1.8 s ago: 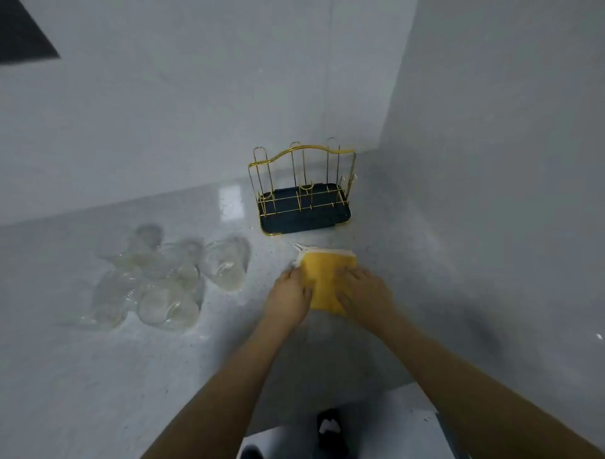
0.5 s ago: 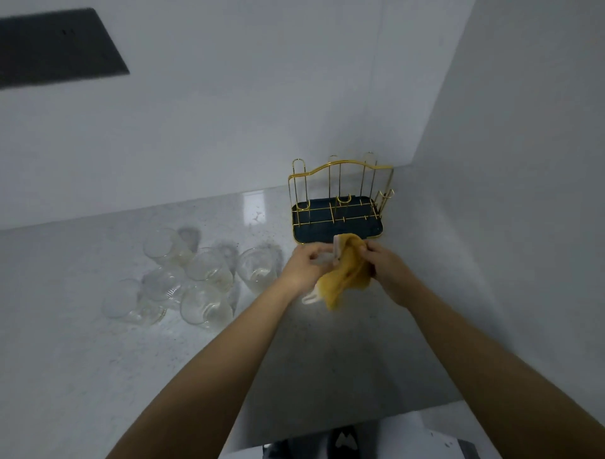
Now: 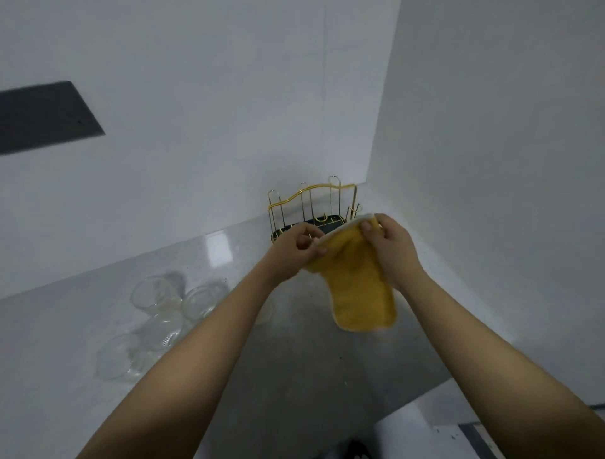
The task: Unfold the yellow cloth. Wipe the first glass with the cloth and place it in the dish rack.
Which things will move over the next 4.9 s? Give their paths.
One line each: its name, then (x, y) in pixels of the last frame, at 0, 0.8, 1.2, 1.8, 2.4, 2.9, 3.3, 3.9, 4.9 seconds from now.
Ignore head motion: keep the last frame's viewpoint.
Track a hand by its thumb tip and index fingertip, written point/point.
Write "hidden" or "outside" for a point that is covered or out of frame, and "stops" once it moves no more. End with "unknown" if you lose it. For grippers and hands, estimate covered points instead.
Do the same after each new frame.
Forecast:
yellow cloth: (357, 276) (335, 273) (342, 265) (351, 247) (323, 280) (300, 301) (287, 301) (300, 292) (312, 311)
clear ribbed glass: (264, 308) (264, 308) (264, 308) (264, 308) (264, 308) (255, 289) (257, 294) (278, 284) (280, 281)
left hand: (328, 247)/(324, 237) (324, 235)/(322, 226) (319, 230)/(315, 217) (334, 213)/(336, 224) (305, 239)/(290, 230) (265, 294)/(244, 269) (270, 305)/(243, 271) (287, 277)/(265, 253) (284, 280)/(279, 250)
right hand: (364, 221)/(357, 221) (369, 231)/(363, 229) (374, 219)/(372, 220) (371, 211)/(365, 220) (331, 247)/(328, 252) (294, 274)/(305, 273) (284, 279)/(292, 281) (299, 257)/(278, 262) (288, 241)/(262, 256)

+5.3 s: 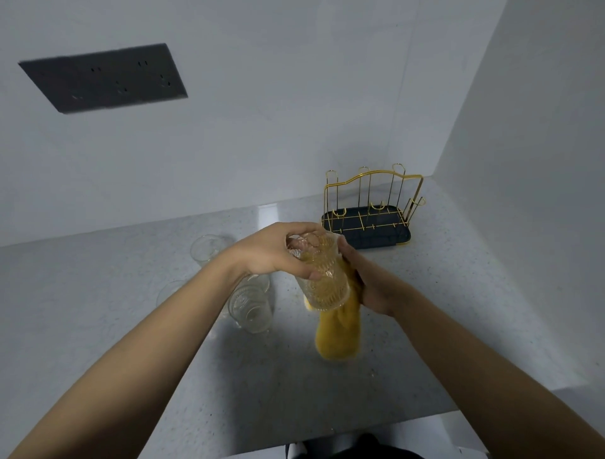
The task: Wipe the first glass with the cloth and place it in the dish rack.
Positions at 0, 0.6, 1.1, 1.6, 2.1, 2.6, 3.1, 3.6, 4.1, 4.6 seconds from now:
yellow cloth: (342, 314) (332, 281) (353, 218) (332, 264) (349, 223) (335, 278) (329, 279) (331, 262) (339, 259) (344, 285)
clear ribbed glass: (320, 272) (334, 227) (330, 210) (321, 216) (329, 219) (335, 212) (334, 205) (329, 204) (330, 211) (342, 210)
left hand: (323, 276)/(330, 234) (341, 251)/(321, 224) (322, 226)/(329, 212) (308, 220)/(314, 217) (313, 223)/(331, 227) (320, 217)/(323, 218) (323, 216)/(336, 224) (326, 216)/(317, 207) (340, 217)/(319, 213) (337, 210)/(337, 219)
right hand: (337, 237)/(314, 251) (362, 212)/(331, 216) (336, 195)/(360, 176) (320, 204)/(344, 197) (318, 211)/(358, 177) (333, 205)/(366, 188) (357, 191)/(368, 175) (343, 198)/(368, 178) (357, 194)/(368, 181) (376, 184)/(371, 178)

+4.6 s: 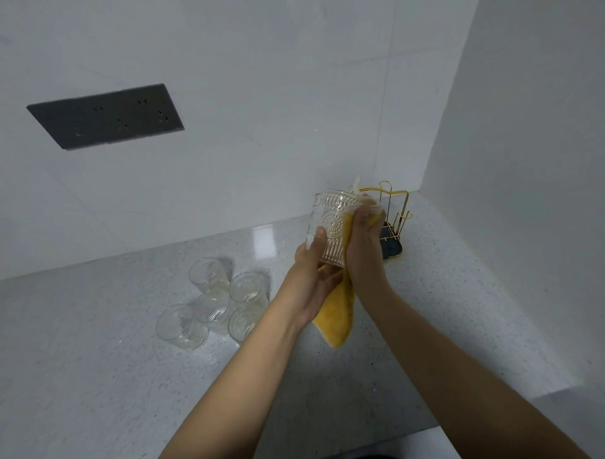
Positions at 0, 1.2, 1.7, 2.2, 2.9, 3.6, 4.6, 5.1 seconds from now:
yellow cloth: (339, 298) (340, 283) (349, 290) (351, 283) (353, 283) (357, 279) (376, 307) (359, 278)
clear ribbed glass: (333, 227) (331, 228) (338, 232) (338, 230) (333, 246) (324, 257) (339, 278) (342, 275)
left hand: (328, 227)/(329, 236) (341, 234)/(322, 236) (324, 228)/(342, 239) (320, 229)/(340, 237) (325, 242)/(332, 244) (324, 256)/(317, 246) (331, 268)/(323, 254) (333, 250)/(336, 262)
right hand: (362, 202)/(358, 196) (363, 212)/(364, 200) (362, 211)/(363, 198) (374, 206)/(359, 203) (383, 214)/(349, 219) (355, 228)/(337, 246) (336, 291)/(329, 277) (335, 294)/(333, 291)

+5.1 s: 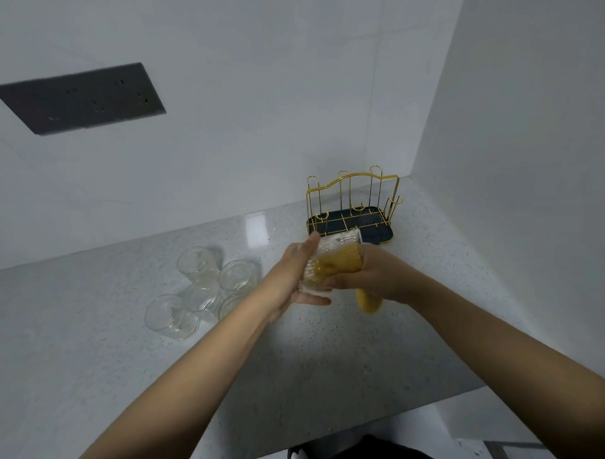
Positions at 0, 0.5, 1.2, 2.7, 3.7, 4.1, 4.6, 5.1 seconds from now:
yellow cloth: (348, 263) (342, 269) (349, 268) (363, 323) (369, 310) (333, 275) (347, 316) (361, 316)
clear ribbed glass: (331, 260) (326, 265) (335, 268) (333, 277) (330, 274) (323, 275) (330, 275) (328, 273)
left hand: (322, 236)/(326, 248) (316, 238)/(332, 257) (318, 247)/(323, 250) (325, 248)/(327, 254) (317, 249)/(318, 242) (311, 242)/(338, 267) (322, 242)/(322, 247) (319, 251)/(319, 250)
right hand: (323, 279)/(321, 277) (319, 290)/(314, 278) (320, 279)/(316, 283) (321, 300)/(309, 292) (324, 280)/(319, 282) (316, 291)/(311, 288) (315, 308)/(307, 290) (315, 283)/(309, 290)

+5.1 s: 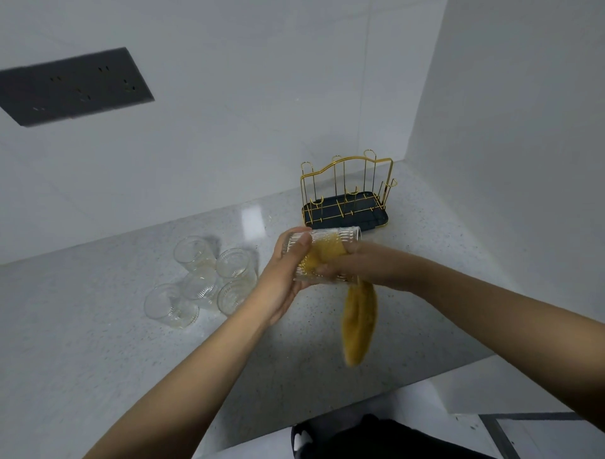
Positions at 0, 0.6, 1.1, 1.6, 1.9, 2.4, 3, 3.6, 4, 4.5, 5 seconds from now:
yellow cloth: (357, 293) (358, 294) (375, 313) (366, 249) (362, 249) (358, 278) (348, 260) (348, 249) (337, 277) (348, 223) (342, 228)
clear ribbed glass: (324, 255) (325, 253) (323, 261) (323, 275) (322, 272) (316, 244) (325, 228) (324, 236) (310, 214) (293, 213) (306, 227)
left hand: (314, 232)/(315, 233) (314, 229)/(318, 234) (316, 244)/(322, 247) (317, 248)/(334, 266) (316, 246)/(332, 257) (297, 224)/(324, 231) (327, 229)/(321, 230) (338, 240)/(333, 235) (325, 213)/(333, 213) (306, 194)/(335, 211) (318, 209)/(333, 222)
right hand: (311, 263)/(305, 270) (310, 256)/(308, 266) (311, 282)/(310, 283) (343, 322)/(326, 286) (328, 298)/(317, 275) (326, 250)/(339, 231) (353, 201)/(345, 179) (360, 183)/(342, 168) (353, 196)/(332, 193) (312, 226)/(328, 205) (336, 220)/(350, 193)

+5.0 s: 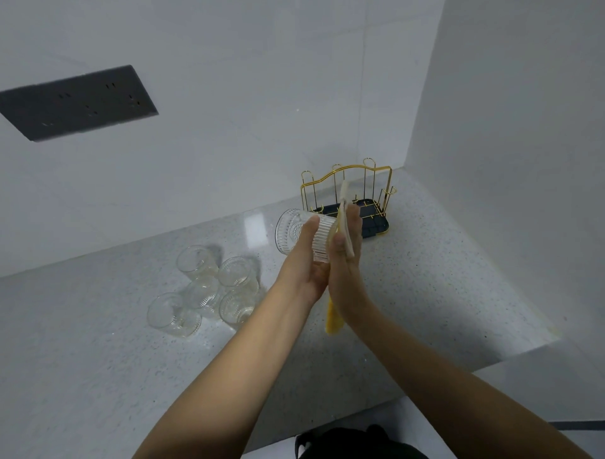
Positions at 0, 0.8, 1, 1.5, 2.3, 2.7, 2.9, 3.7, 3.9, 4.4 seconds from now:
yellow cloth: (340, 237) (351, 281) (350, 265) (353, 265) (358, 271) (355, 263) (345, 277) (320, 258) (331, 261) (359, 211)
clear ribbed glass: (305, 236) (328, 249) (329, 258) (324, 258) (329, 247) (325, 244) (318, 238) (302, 240) (311, 227) (325, 198)
left hand: (317, 218)/(333, 230) (345, 249)/(333, 248) (347, 260)/(328, 244) (337, 260)/(333, 243) (332, 246)/(324, 231) (310, 232)/(345, 258) (337, 260)/(307, 225) (292, 229)/(324, 254) (324, 243)/(310, 219) (313, 186)/(338, 204)
right hand: (335, 229)/(348, 202) (355, 198)/(326, 196) (356, 200)/(318, 205) (339, 220)/(344, 241) (353, 200)/(349, 223) (353, 200)/(348, 227) (346, 190)/(342, 219) (324, 195)/(326, 224) (346, 185)/(341, 212) (360, 186)/(353, 199)

